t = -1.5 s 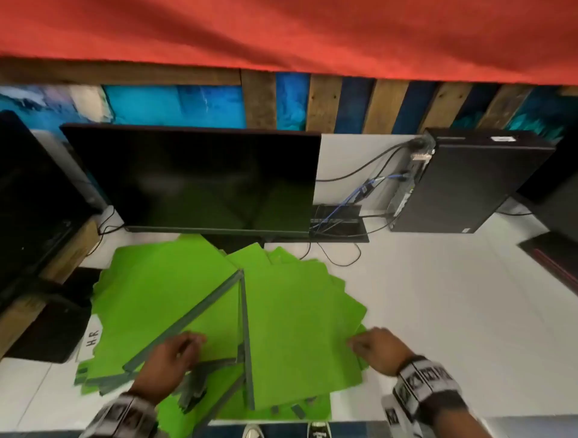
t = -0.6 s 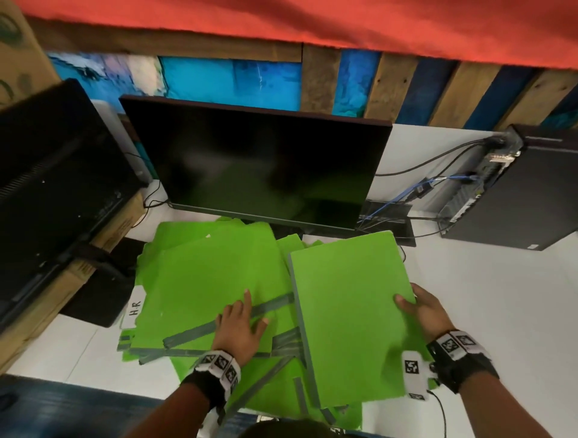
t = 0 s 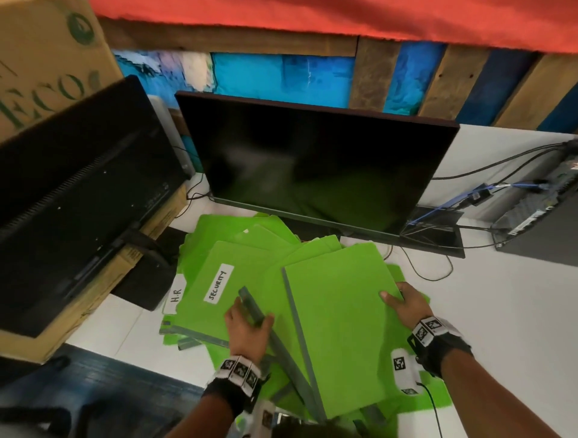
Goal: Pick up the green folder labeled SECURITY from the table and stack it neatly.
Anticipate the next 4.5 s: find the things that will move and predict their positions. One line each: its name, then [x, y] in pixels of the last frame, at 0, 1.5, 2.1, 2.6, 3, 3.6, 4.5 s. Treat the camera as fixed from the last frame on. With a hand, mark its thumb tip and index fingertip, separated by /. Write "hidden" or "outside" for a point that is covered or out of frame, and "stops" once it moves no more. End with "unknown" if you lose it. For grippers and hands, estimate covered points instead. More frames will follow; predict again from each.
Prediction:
plain green folder with grey spine: [348, 327] [202, 335] [183, 350] [169, 375] [169, 369] [184, 363] [181, 365]
green folder with central SECURITY label: [221, 294] [308, 304] [311, 292] [285, 299] [320, 316] [339, 334] [336, 316]
left hand: [273, 318]/[241, 299] [160, 337]/[154, 331] [135, 357]/[128, 352] [119, 389]/[111, 387] [121, 383]/[113, 385] [137, 373]/[128, 372] [134, 374]/[127, 375]
right hand: [380, 292]/[388, 289] [348, 316]/[362, 282] [353, 260]/[355, 247] [302, 276]/[307, 249] [343, 300]/[345, 262] [352, 295]/[381, 258] [348, 275]/[354, 258]

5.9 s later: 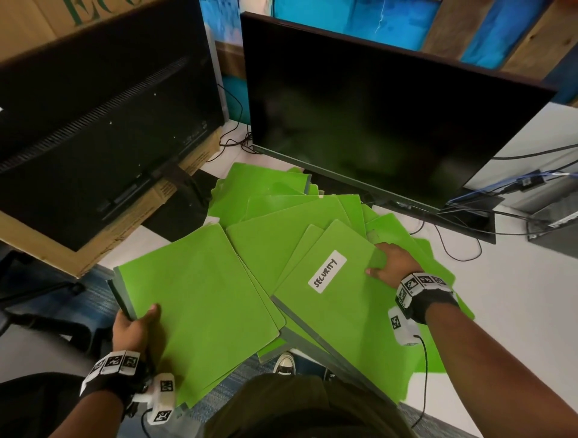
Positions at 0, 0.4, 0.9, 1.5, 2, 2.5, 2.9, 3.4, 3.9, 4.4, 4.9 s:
plain green folder with grey spine: [199, 307] [199, 303] [226, 279] hidden hidden hidden hidden hidden hidden hidden hidden
green folder with central SECURITY label: [352, 303] [354, 296] [346, 237] [266, 283] [211, 287] [185, 298] [182, 312] [184, 301] [213, 287] hidden hidden
pair of plain green folders: hidden hidden hidden [336, 229] [333, 268] [331, 258] [317, 257] [331, 230] [302, 223] [245, 290] [199, 305]
green folder with corner SECURITY label: hidden hidden hidden hidden hidden hidden hidden hidden hidden [337, 246] [329, 289]
left hand: [157, 305]/[148, 303] [156, 302]/[146, 297] [195, 270]/[188, 259] [227, 262]/[216, 256] [170, 287]/[162, 281] [142, 305]/[131, 302] [134, 322]/[121, 320] [140, 310]/[128, 305] [177, 276]/[169, 267] [198, 277]/[196, 275] [153, 306]/[145, 303]
right hand: [366, 270]/[377, 244] [366, 255]/[380, 244] [383, 208]/[386, 206] [299, 244]/[311, 223] [341, 265]/[359, 267] [351, 236]/[370, 218] [333, 231]/[343, 208] [366, 215]/[367, 204] [340, 226]/[342, 210] [291, 275]/[299, 242] [338, 258]/[360, 241]

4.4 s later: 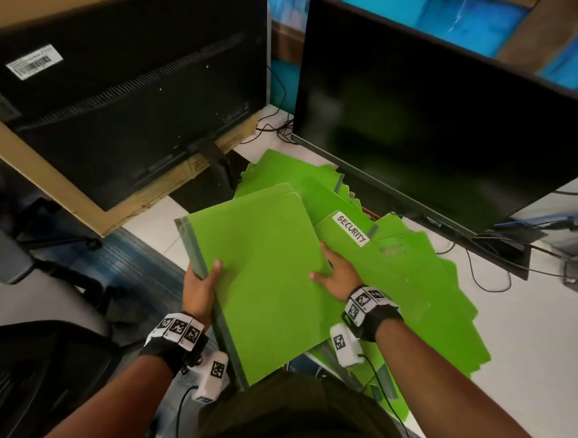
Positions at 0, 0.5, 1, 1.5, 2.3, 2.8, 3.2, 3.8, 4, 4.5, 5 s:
pair of plain green folders: [262, 280] [213, 285] [212, 278] [251, 265] [257, 261] hidden hidden hidden hidden hidden hidden
green folder with corner SECURITY label: [361, 253] [344, 294] [417, 313] [428, 323] [364, 270] [285, 278] [285, 282] [271, 281] [269, 281] [266, 284] [242, 278]
bunch of plain green folders: hidden hidden hidden hidden hidden [422, 274] [422, 274] [413, 301] [427, 302] [428, 300] [426, 292]
left hand: [218, 258]/[216, 256] [170, 278]/[162, 273] [167, 273]/[158, 269] [214, 254]/[204, 247] [245, 253]/[237, 246] [244, 259]/[237, 256] [245, 265]/[237, 267] [227, 263]/[226, 265] [224, 261]/[222, 264] [229, 267]/[217, 276] [203, 267]/[198, 267]
right hand: [309, 274]/[322, 241] [359, 265]/[384, 251] [440, 290]/[455, 299] [465, 307]/[479, 309] [403, 261]/[406, 253] [321, 245]/[343, 237] [348, 248]/[351, 234] [442, 324]/[469, 299] [476, 315]/[482, 304] [467, 323]/[472, 326] [462, 301]/[459, 294]

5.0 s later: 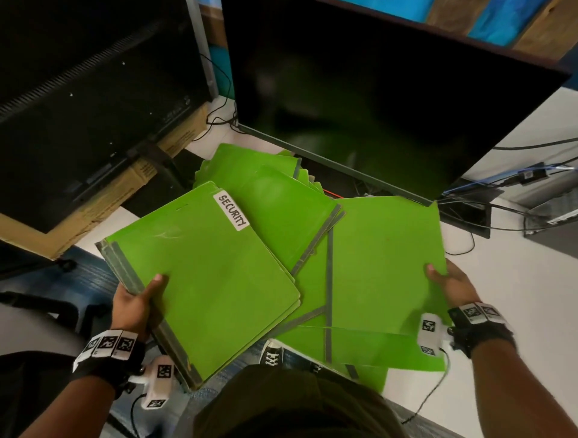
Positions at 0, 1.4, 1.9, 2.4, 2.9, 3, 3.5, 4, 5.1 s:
green folder with corner SECURITY label: [203, 280] [210, 264] [243, 259] [254, 266] [228, 252] [222, 246] hidden hidden hidden
bunch of plain green folders: [387, 266] [428, 314] [479, 338] [521, 283] [353, 258] [331, 276] [302, 259] [278, 257] [300, 259]
left hand: [162, 275]/[158, 275] [173, 258]/[157, 273] [213, 248]/[203, 242] [221, 249]/[214, 255] [231, 252]/[221, 254] [230, 254]/[220, 256] [231, 256]/[218, 250] [221, 248]/[216, 246] [235, 272]/[220, 256]
right hand: [426, 270]/[424, 263] [469, 301]/[476, 301] [529, 340]/[532, 332] outside [402, 254]/[401, 236] [375, 263]/[377, 251] [348, 238]/[360, 231] [330, 231]/[335, 209] [346, 243]/[360, 231]

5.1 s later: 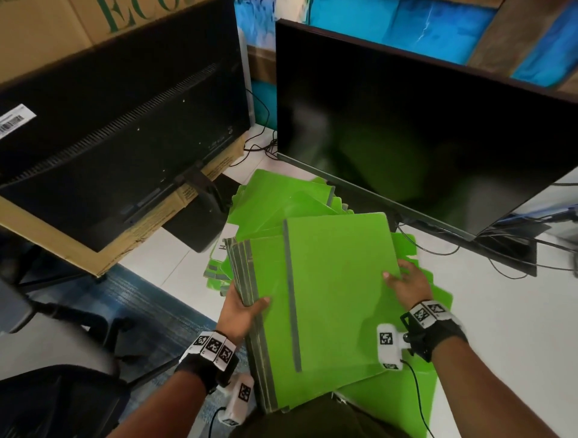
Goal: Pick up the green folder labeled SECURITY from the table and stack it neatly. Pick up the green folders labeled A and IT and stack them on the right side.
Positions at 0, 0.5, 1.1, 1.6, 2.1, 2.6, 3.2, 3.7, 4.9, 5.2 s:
bunch of plain green folders: [343, 294] [309, 315] [357, 310] [462, 345] [463, 362] [458, 358] stops
glossy bright green folders: [361, 252] [361, 252] [361, 252] [307, 253] [326, 254] [313, 250] [316, 239] [340, 231] [314, 284] [289, 293]
green folder with black scribble: hidden hidden hidden [346, 317] [352, 335] [429, 345] stops
left hand: [269, 300]/[254, 282] [271, 285]/[252, 272] [324, 280]/[306, 250] [349, 304]/[331, 262] [292, 304]/[318, 278] [268, 274]/[217, 294] [272, 256]/[270, 272] [300, 278]/[292, 266] [260, 293]/[240, 302] [228, 280]/[210, 289]
right hand: [381, 274]/[395, 262] [350, 287]/[361, 267] [403, 289]/[399, 285] [523, 355]/[517, 357] [519, 369]/[518, 377] [515, 361]/[512, 377] [510, 364]/[510, 377] [510, 363]/[510, 376] [508, 361]/[508, 383] [505, 361]/[506, 385]

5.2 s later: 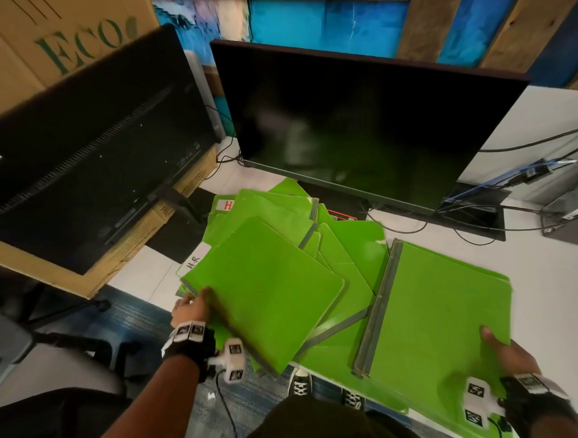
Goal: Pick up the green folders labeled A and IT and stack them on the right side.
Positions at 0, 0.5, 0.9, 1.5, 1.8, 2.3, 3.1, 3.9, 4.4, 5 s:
glossy bright green folders: [266, 289] [258, 280] [243, 256] [268, 253] [274, 277] [300, 269] [292, 240] [422, 325] [436, 324] [435, 318]
green folder marked A: [222, 255] [222, 255] [222, 255] [222, 255] [222, 255] [222, 255] [222, 255] [222, 255] [222, 255] [284, 253]
left hand: [211, 285]/[198, 296] [206, 260]/[194, 267] [188, 223]/[186, 220] [218, 249]/[217, 256] [236, 307]/[229, 303] [274, 320]/[273, 302] [250, 232]/[249, 226] [389, 270]/[379, 266] [391, 275]/[380, 274] [315, 266]/[304, 247]
right hand: [479, 324]/[487, 348] [484, 330]/[492, 357] [480, 328]/[487, 349] [483, 324]/[488, 353] [480, 329]/[489, 347] [481, 327]/[488, 343] [484, 328]/[489, 340] [503, 323]/[492, 341] [492, 315]/[489, 340] [488, 319]/[491, 359]

